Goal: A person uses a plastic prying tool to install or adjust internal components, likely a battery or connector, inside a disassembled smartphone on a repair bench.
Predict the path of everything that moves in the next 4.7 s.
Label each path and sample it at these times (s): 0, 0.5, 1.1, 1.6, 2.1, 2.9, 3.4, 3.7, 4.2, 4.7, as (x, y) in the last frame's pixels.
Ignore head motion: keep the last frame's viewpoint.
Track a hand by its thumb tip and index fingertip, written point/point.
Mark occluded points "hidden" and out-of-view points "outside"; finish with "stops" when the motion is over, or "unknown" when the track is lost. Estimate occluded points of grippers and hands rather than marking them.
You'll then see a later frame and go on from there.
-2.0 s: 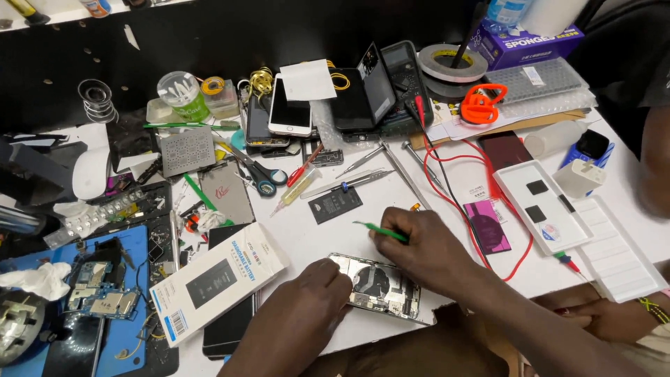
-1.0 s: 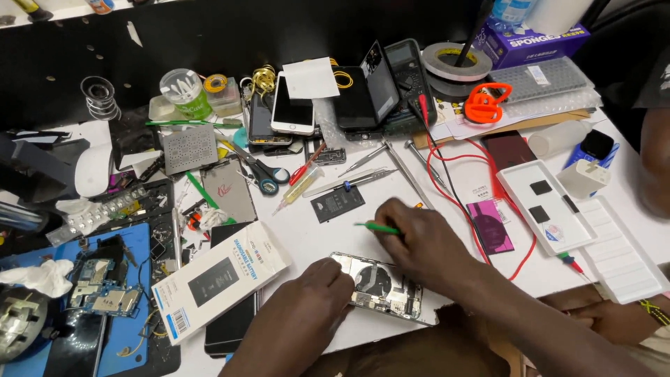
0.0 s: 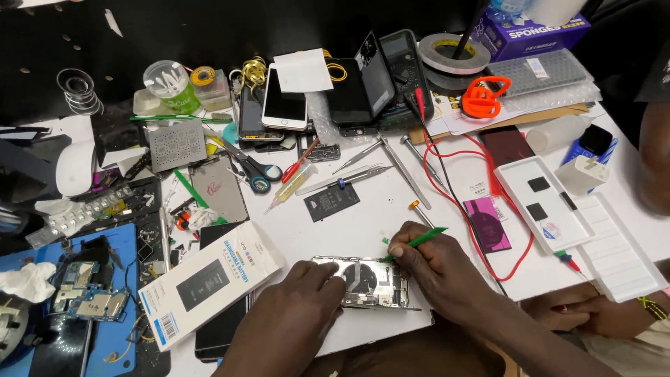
green plastic prying tool: (415, 243) (414, 281) (433, 266) (414, 234) (406, 226) (411, 224) stops
left hand: (332, 311)/(336, 293) (324, 310)/(332, 298) (317, 316)/(331, 303) (321, 321)/(332, 302) (320, 312)/(333, 296) (331, 303)/(331, 301) stops
right hand: (393, 244)/(402, 270) (391, 278)/(384, 274) (414, 265)/(406, 271) (397, 244)/(398, 235) (394, 232)/(391, 239) (394, 229)/(393, 238) (398, 228)/(396, 232) (396, 231)/(394, 240) stops

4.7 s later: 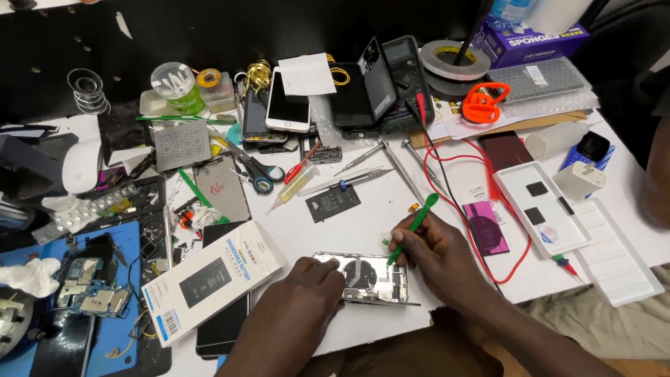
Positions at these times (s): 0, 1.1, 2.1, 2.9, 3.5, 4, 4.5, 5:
left hand: (334, 300)/(328, 301) (328, 306)/(330, 299) (330, 306)/(337, 287) (334, 300)/(334, 294) (333, 300)/(334, 296) (335, 299)/(333, 296) (336, 301)/(334, 293) (337, 304)/(337, 285)
right hand: (397, 232)/(396, 242) (395, 235)/(393, 243) (395, 241)/(393, 248) (400, 245)/(398, 245) stops

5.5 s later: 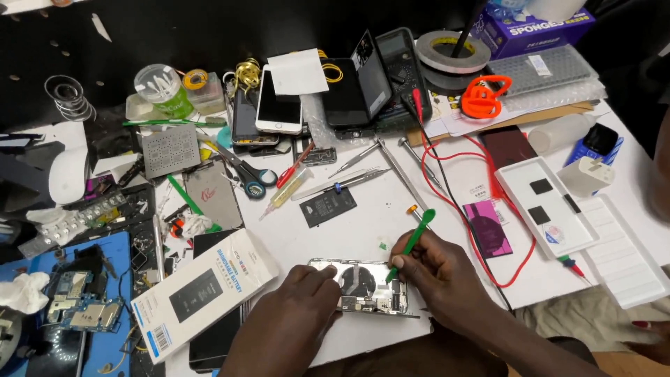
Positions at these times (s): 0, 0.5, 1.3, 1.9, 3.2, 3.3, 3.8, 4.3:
green plastic prying tool: (411, 245) (408, 245) (396, 244) (402, 241) (400, 243) (404, 238) (403, 237) (398, 206)
left hand: (333, 313)/(332, 295) (332, 314)/(329, 299) (331, 313)/(330, 297) (327, 312)/(332, 294) (329, 311)/(332, 293) (324, 313)/(331, 296) (319, 315)/(331, 300) (327, 331)/(333, 302)
right hand: (395, 257)/(395, 266) (392, 258)/(393, 266) (388, 256)/(381, 251) (391, 254)/(388, 256) (391, 255)/(390, 265) (392, 252)/(392, 257) (392, 252)/(388, 252) (381, 220)/(378, 220)

